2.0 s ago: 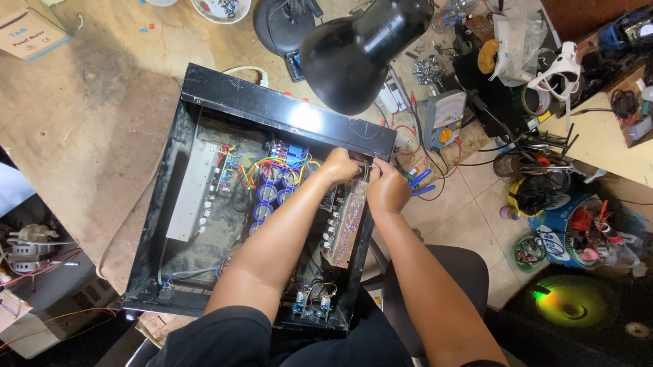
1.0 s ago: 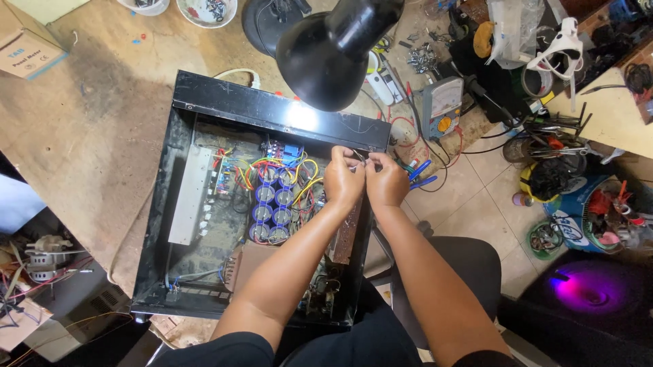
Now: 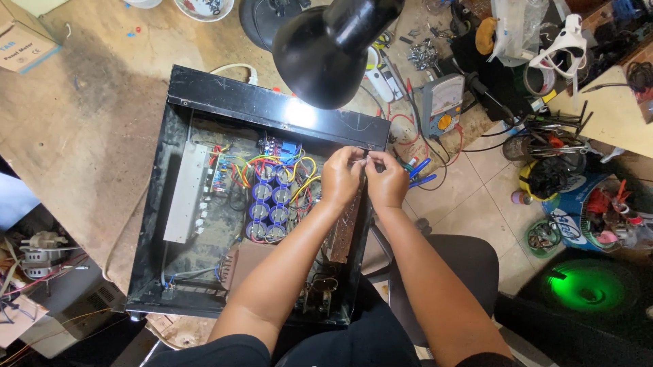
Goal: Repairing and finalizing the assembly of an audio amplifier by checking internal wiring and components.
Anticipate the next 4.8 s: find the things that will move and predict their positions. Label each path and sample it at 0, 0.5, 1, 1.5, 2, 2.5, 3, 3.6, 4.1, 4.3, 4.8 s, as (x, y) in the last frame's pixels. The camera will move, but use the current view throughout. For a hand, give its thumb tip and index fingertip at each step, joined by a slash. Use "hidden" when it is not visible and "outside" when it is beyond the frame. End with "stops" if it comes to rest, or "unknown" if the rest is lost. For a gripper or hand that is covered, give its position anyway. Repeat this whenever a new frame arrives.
blue-handled wire cutters: (418, 174) (418, 174) (418, 174) (418, 174) (418, 174) (418, 174) (418, 174) (413, 173) (427, 180) (414, 187) (376, 177)
left hand: (363, 161)/(362, 153) (365, 160)/(365, 156) (361, 164)/(360, 162) (361, 161)/(360, 159) (367, 165)/(368, 159) (368, 163)/(367, 159) (365, 164)/(363, 166) (368, 170)/(359, 162) stops
right hand: (368, 162)/(369, 155) (370, 162)/(370, 154) (369, 161)/(370, 155) (372, 161)/(370, 151) (372, 164)/(373, 151) (386, 161)/(393, 152) (377, 165)/(392, 161) (420, 176)/(414, 173) (436, 187)/(438, 178) (404, 206)/(427, 192) (376, 189)/(392, 166)

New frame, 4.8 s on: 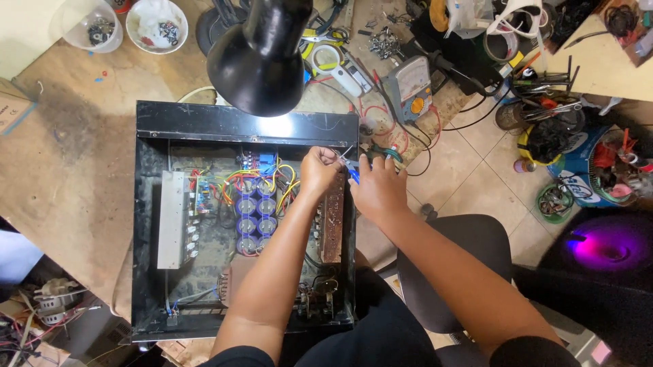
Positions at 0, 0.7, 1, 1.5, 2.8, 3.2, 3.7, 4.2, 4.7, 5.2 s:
blue-handled wire cutters: (352, 171) (350, 169) (351, 170) (370, 171) (407, 150) stops
left hand: (342, 163)/(332, 158) (340, 161)/(331, 156) (343, 159)/(336, 153) (341, 157)/(340, 159) (337, 157)/(330, 158) (335, 280)/(339, 272) (367, 267)/(347, 270) (365, 263)/(346, 273) (367, 267)/(346, 275) (359, 255)/(348, 253)
right hand: (352, 183)/(365, 158) (351, 178)/(362, 161) (351, 177)/(362, 161) (368, 177)/(378, 167) (405, 171)/(414, 147) (398, 200)/(391, 192) (328, 162)/(319, 156) (289, 179)/(321, 169) (292, 194)/(327, 174) (351, 179)/(348, 177)

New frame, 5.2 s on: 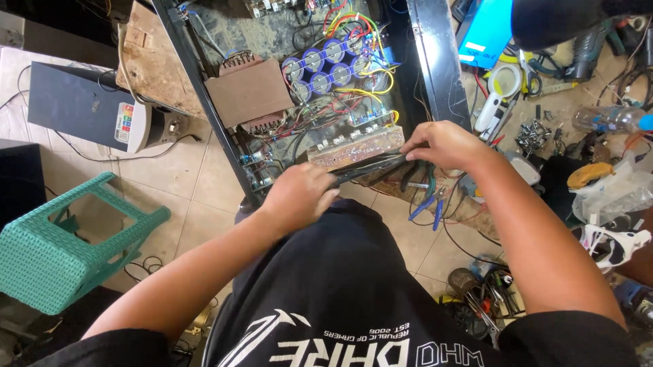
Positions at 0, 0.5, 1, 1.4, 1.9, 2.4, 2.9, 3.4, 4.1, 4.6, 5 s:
pale thin wire bundle: (369, 163) (384, 160) (364, 162) (364, 164) (378, 163) stops
white zip tie: hidden hidden hidden hidden hidden hidden hidden hidden (488, 234) (394, 260) (364, 187)
left hand: (338, 195)/(332, 184) (375, 174)/(380, 160) (338, 179)/(343, 173) (332, 181)/(338, 173) (333, 185)/(339, 178) (332, 186)/(341, 178) (334, 191)/(341, 183) (333, 190)/(340, 179) (339, 191)/(346, 185) (335, 189)/(342, 182) (346, 182)/(349, 169)
right hand: (407, 157)/(405, 153) (399, 158)/(394, 153) (393, 154)/(389, 151) (399, 154)/(397, 151) (428, 155)/(421, 149) (455, 246)/(456, 240) (571, 209)/(580, 202) (566, 195)/(563, 187) (502, 233)/(499, 233) (401, 242)/(398, 241) (369, 192)/(364, 179)

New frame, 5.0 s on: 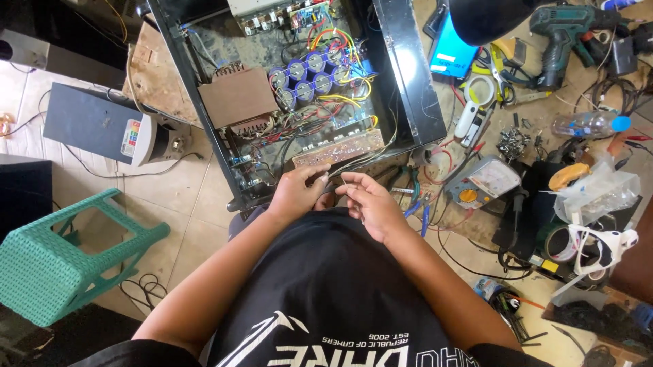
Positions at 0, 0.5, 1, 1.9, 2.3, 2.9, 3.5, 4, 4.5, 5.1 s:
pale thin wire bundle: (359, 160) (363, 157) (374, 153) (362, 159) stops
white zip tie: (344, 185) (335, 188) (345, 174) (331, 176) (340, 193) (335, 182) stops
right hand: (348, 189)/(344, 177) (346, 194)/(340, 188) (352, 167)/(348, 167) (328, 185)/(327, 186) (351, 189)/(336, 187) (338, 203)/(339, 195) (337, 192)/(340, 185) (334, 184)/(345, 178) (346, 182)/(346, 177) (340, 184)/(346, 176)

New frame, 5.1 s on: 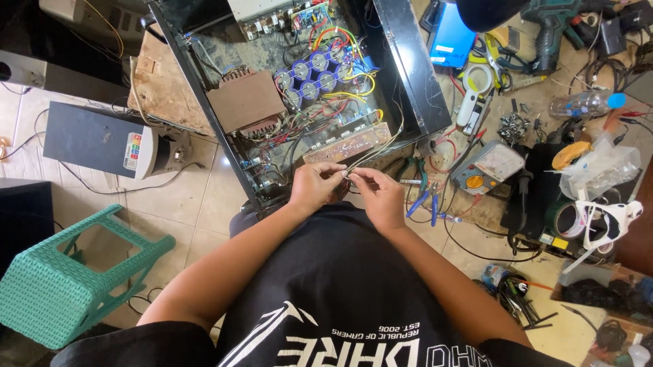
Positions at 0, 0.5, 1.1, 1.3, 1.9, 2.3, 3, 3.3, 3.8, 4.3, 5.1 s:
pale thin wire bundle: (373, 154) (375, 154) (376, 154) (376, 154) (376, 153) (381, 150) (380, 151) (380, 158) (350, 167) (329, 169) (327, 171)
white zip tie: (346, 175) (347, 178) (347, 176) (347, 177) (347, 175) (348, 173) (342, 170) (341, 173) (344, 160) (344, 153) (353, 153)
left hand: (342, 173)/(345, 165) (343, 176)/(347, 168) (342, 178)/(348, 171) (342, 179)/(348, 172) (343, 177)/(348, 168) (346, 176)/(347, 168) (346, 178)/(345, 174) (348, 184)/(348, 176) (334, 174)/(336, 166) (304, 176)/(305, 181) (287, 190)/(297, 183)
right hand: (352, 176)/(357, 169) (347, 178)/(351, 173) (345, 178)/(349, 174) (345, 178)/(349, 174) (353, 171)/(351, 166) (353, 173)/(351, 171) (358, 172)/(355, 173) (395, 184)/(396, 175) (359, 155)/(355, 159) (355, 151)/(352, 153) (362, 156)/(362, 153)

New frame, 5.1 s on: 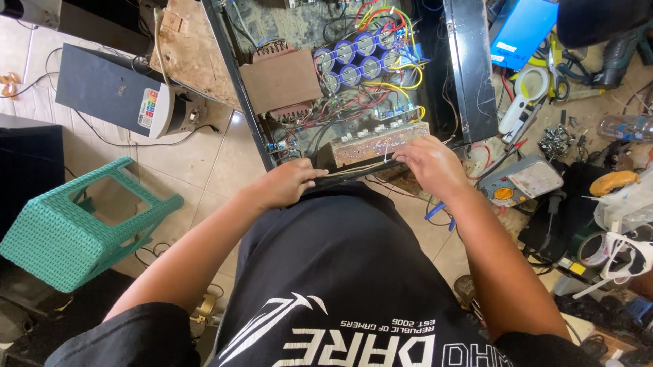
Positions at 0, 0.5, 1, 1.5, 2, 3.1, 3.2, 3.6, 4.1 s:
pale thin wire bundle: (357, 168) (361, 179) (377, 166) (381, 166) (383, 165) (354, 176) stops
white zip tie: (387, 152) (371, 160) stops
white zip tie: hidden hidden (598, 198) (573, 202) (362, 211) (317, 200) (314, 198) (310, 181) (313, 185)
left hand: (313, 182)/(323, 175) (298, 185)/(321, 186) (306, 192)/(311, 191) (325, 194)/(323, 188) (322, 196)/(322, 189) (318, 186)/(324, 182) (313, 186)/(322, 183) (305, 184)/(320, 173) (306, 185)/(317, 187)
right hand: (397, 158)/(397, 155) (401, 164)/(401, 165) (578, 196)/(571, 192) (553, 203)/(544, 200) (366, 234)/(366, 230) (316, 213)/(319, 205) (311, 208)/(312, 202) (315, 184)/(314, 190) (313, 185)/(315, 193)

